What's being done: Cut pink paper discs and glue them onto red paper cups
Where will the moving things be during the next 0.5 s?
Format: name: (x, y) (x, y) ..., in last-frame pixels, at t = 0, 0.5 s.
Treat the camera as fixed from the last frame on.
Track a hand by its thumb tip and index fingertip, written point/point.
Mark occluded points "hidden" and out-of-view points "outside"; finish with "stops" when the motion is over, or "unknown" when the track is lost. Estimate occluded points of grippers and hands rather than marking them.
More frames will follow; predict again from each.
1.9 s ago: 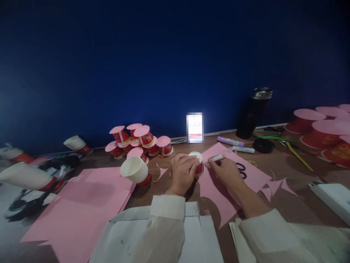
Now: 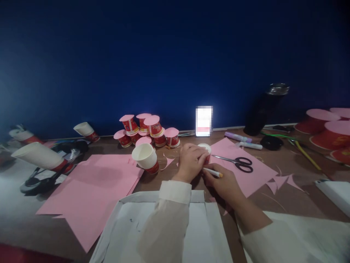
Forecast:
white marker with orange end: (213, 172) (201, 177)
right hand: (205, 170)/(203, 170) (198, 174)/(198, 173)

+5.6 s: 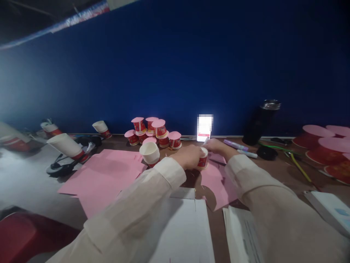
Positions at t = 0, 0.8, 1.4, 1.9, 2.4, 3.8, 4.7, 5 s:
red paper cup with white base: (202, 158) (202, 158) (200, 156) (190, 140) stops
white marker with orange end: (206, 142) (244, 163) (239, 161) (234, 159) (252, 159) (237, 154) (232, 155) (223, 155)
left hand: (193, 163)/(200, 162) (197, 161)/(204, 161) (205, 156)/(190, 139) (194, 140)/(185, 128) (190, 156)/(192, 155) (178, 152)/(179, 149) (176, 155)/(176, 154) (184, 152)/(185, 150)
right hand: (199, 148)/(202, 147) (235, 156)/(233, 154) unknown

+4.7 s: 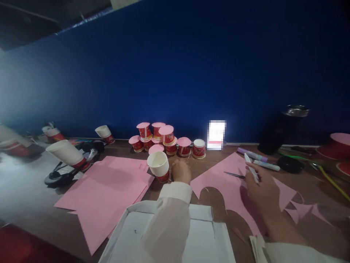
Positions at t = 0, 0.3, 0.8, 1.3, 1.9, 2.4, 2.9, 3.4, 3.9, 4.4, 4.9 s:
white marker with orange end: (252, 167) (241, 168) (219, 174) (220, 175) (223, 185) (223, 185) (220, 185) (222, 180) (227, 176) stops
orange marker cap: hidden (192, 161) (203, 162) (207, 165) (204, 164) (197, 165) (200, 166) (204, 167) (207, 168) (210, 171) (215, 173)
left hand: (185, 165)/(185, 164) (194, 161)/(196, 159) (202, 157)/(200, 158) (208, 159)/(204, 161) (202, 160)/(200, 162) (191, 162)/(193, 164) (212, 172)/(211, 170) (202, 169)/(206, 169) (206, 170)/(209, 169) (208, 172)/(211, 171) (213, 175)/(215, 174)
right hand: (248, 170)/(246, 163) (239, 170)/(240, 162) (223, 178)/(217, 173) (222, 178)/(216, 173) (236, 171)/(232, 174) (254, 181)/(250, 175) (222, 187)/(224, 189) (226, 182)/(228, 186) (232, 177)/(230, 178) stops

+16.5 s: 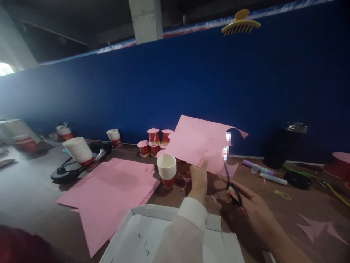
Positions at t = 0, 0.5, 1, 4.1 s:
pink paper sheet with curved cutouts: (199, 143) (199, 143) (200, 144) (205, 159)
left hand: (208, 155)/(203, 157) (207, 155)/(203, 155) (207, 155)/(203, 156) (211, 167)/(206, 166)

